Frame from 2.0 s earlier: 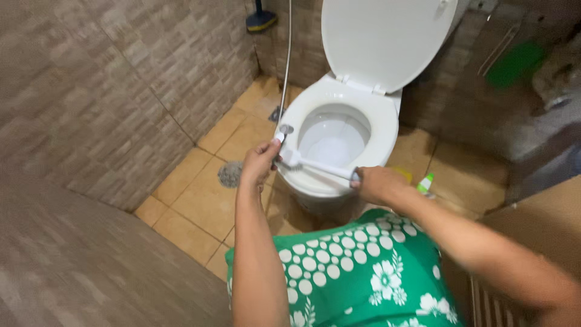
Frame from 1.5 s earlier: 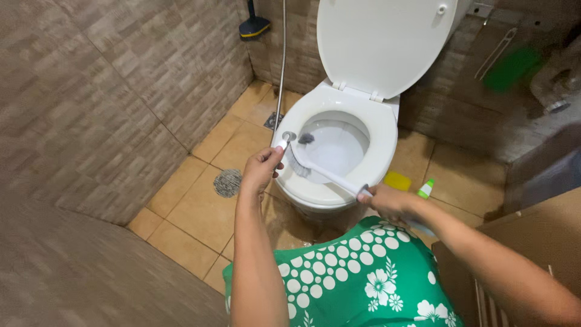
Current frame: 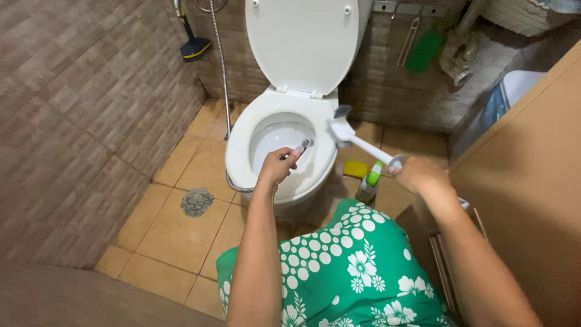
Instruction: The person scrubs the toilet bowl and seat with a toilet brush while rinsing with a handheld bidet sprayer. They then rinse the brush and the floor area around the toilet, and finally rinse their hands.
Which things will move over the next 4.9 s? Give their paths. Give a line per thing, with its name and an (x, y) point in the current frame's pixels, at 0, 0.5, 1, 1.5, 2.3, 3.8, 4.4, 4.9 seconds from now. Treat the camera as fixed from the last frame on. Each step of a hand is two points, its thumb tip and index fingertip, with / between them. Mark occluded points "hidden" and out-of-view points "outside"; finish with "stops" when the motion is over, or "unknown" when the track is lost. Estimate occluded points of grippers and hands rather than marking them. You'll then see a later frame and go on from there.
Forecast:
white toilet brush: (381, 156) (381, 151) (366, 152) (343, 153) (343, 161) (358, 154) (386, 147) (355, 140)
chrome bidet sprayer with hose: (299, 152) (307, 130) (255, 128) (249, 140) (220, 166) (285, 170) (312, 133) (278, 130)
left hand: (300, 152)/(298, 159) (308, 133)/(309, 136) (257, 131)/(259, 133) (250, 143)/(252, 144) (221, 169)/(223, 177) (286, 170)/(282, 179) (314, 135)/(311, 139) (282, 136)/(277, 130)
right hand: (390, 168)/(402, 169) (391, 165)/(399, 164) (378, 166)/(385, 167) (358, 169)/(368, 169) (357, 174)/(366, 175) (371, 171)/(379, 172) (390, 165)/(391, 176) (336, 145)/(331, 148)

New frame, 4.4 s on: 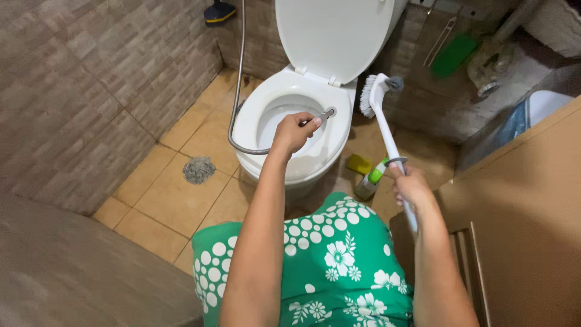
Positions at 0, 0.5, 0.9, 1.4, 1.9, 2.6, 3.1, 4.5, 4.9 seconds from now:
white toilet brush: (390, 145) (361, 135) (353, 135) (291, 115) (245, 145) (247, 58) outside (368, 67) (368, 63)
chrome bidet sprayer with hose: (319, 119) (286, 110) (255, 114) (224, 116) (215, 116) (218, 105) (253, 99) (292, 44) outside
white toilet seat: (292, 124) (292, 124) (292, 124) (292, 124) (295, 122) (300, 82) (321, 18) (335, 9) (335, 9)
left hand: (320, 121)/(316, 125) (289, 116)/(284, 110) (258, 121)/(254, 117) (226, 121)/(224, 117) (217, 121)/(217, 118) (221, 113)/(222, 110) (256, 104)/(251, 102) (294, 49)/(294, 55) (330, 2)/(328, 8)
right hand: (390, 164)/(389, 175) (341, 136)/(336, 139) (333, 142)/(335, 144) (287, 154)/(297, 142) (262, 181)/(270, 161) (276, 99)/(285, 77) outside (364, 82)/(366, 98) (358, 93)/(363, 98)

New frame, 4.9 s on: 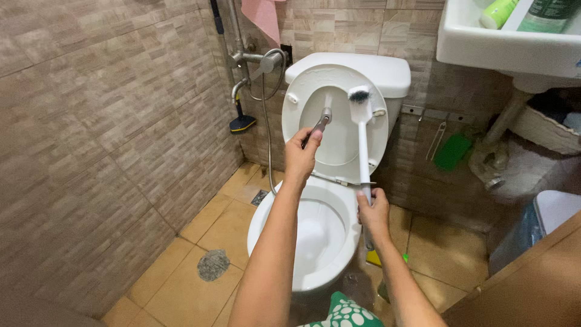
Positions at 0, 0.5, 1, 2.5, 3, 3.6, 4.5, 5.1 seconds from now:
white toilet brush: (364, 166) (361, 170) (367, 175) (357, 184) (365, 188) (382, 190) (368, 206) (377, 216)
chrome bidet sprayer with hose: (319, 127) (317, 117) (321, 121) (298, 177) (329, 173) (336, 123) (311, 190) (319, 196)
left hand: (321, 132)/(321, 134) (320, 120)/(321, 121) (322, 125)/(322, 126) (300, 179)/(301, 184) (327, 177)/(329, 180) (333, 129)/(338, 133) (314, 192)/(312, 196) (320, 200)/(317, 199)
right hand: (359, 193)/(365, 196) (357, 194)/(360, 199) (363, 197)/(366, 202) (357, 204)/(358, 214) (365, 208)/(364, 217) (376, 212)/(373, 219) (371, 225)/(371, 236) (383, 235)/(385, 246)

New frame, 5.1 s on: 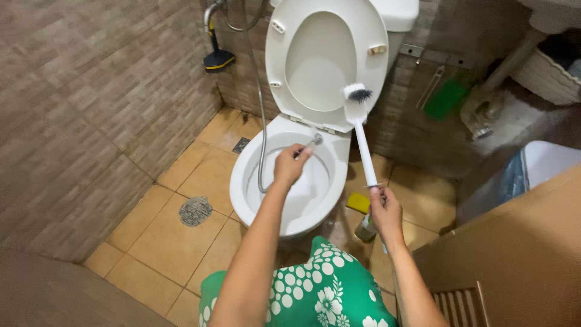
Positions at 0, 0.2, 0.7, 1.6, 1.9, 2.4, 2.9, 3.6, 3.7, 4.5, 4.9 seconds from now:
white toilet brush: (369, 169) (377, 169) (380, 169) (365, 170) (355, 172) (329, 169) (332, 168) (341, 172) (343, 173) (379, 186) (378, 192)
chrome bidet sprayer with hose: (309, 146) (333, 160) (349, 166) (327, 167) (278, 151) (270, 159) (271, 150) (295, 160) (297, 164) (319, 168) (312, 189)
left hand: (310, 150)/(306, 149) (335, 162)/(330, 162) (352, 170)/(346, 168) (330, 171)/(324, 169) (280, 156)/(273, 149) (272, 164)/(268, 159) (273, 155)/(270, 150) (295, 165)/(292, 161) (296, 170)/(294, 166) (317, 175)/(315, 169) (311, 195)/(308, 188)
right hand: (373, 189)/(372, 199) (378, 188)/(378, 198) (382, 190)/(379, 200) (369, 189)/(368, 201) (359, 189)/(358, 199) (335, 186)/(337, 195) (338, 185)/(339, 194) (347, 189)/(348, 198) (348, 191)/(350, 200) (379, 205)/(380, 214) (379, 213)/(382, 222)

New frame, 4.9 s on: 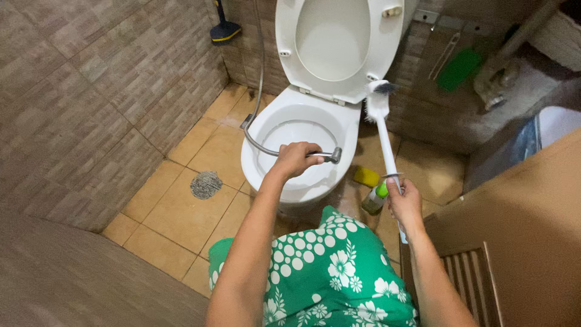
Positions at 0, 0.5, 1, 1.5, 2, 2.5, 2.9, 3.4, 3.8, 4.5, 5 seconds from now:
white toilet brush: (389, 160) (393, 173) (384, 180) (385, 165) (380, 173) (388, 170) (396, 174) (390, 168) (387, 172) stops
chrome bidet sprayer with hose: (323, 155) (327, 164) (336, 161) (330, 173) (322, 182) (330, 185) (353, 171) (363, 144) (360, 163) (350, 183) (342, 192)
left hand: (323, 161)/(320, 155) (328, 171)/(324, 164) (337, 167)/(333, 161) (330, 178)/(327, 173) (320, 188)/(318, 181) (331, 192)/(326, 185) (354, 176)/(347, 169) (363, 149)/(356, 143) (362, 168)/(356, 158) (353, 189)/(342, 183) (344, 196)/(338, 189)
right hand: (389, 180)/(391, 189) (393, 190)/(398, 201) (391, 202)/(400, 196) (392, 183)/(394, 181) (387, 192)/(393, 193) (394, 184)/(400, 184) (402, 187)/(403, 191) (394, 182)/(394, 184) (391, 186)/(394, 189) (390, 189)/(396, 193) (394, 187)/(397, 187)

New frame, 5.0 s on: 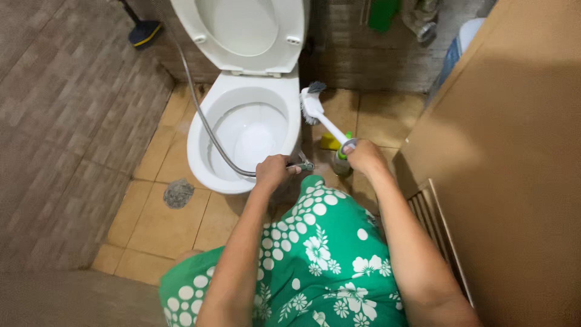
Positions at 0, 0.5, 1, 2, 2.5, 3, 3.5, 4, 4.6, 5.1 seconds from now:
white toilet brush: (339, 135) (324, 138) (321, 139) (290, 162) (289, 162) (340, 154) (326, 174) (324, 175) (337, 159) (334, 162)
chrome bidet sprayer with hose: (298, 166) (262, 177) (264, 181) (244, 207) (236, 212) (224, 197) (217, 180) stops
left hand: (300, 170)/(294, 165) (262, 184)/(258, 177) (265, 186)/(261, 180) (245, 213)/(241, 203) (237, 223)/(232, 208) (228, 209)/(222, 197) (224, 191)/(215, 181) (224, 195)/(217, 183) (223, 194)/(216, 182) (221, 190)/(214, 180)
right hand: (345, 147)/(350, 146) (332, 150)/(344, 151) (331, 150)/(342, 149) (306, 170)/(311, 172) (303, 171)/(319, 165) (362, 158)/(367, 146) (344, 174)/(340, 165) (345, 173)/(346, 171) (359, 155)/(360, 155) (352, 160)/(353, 163)

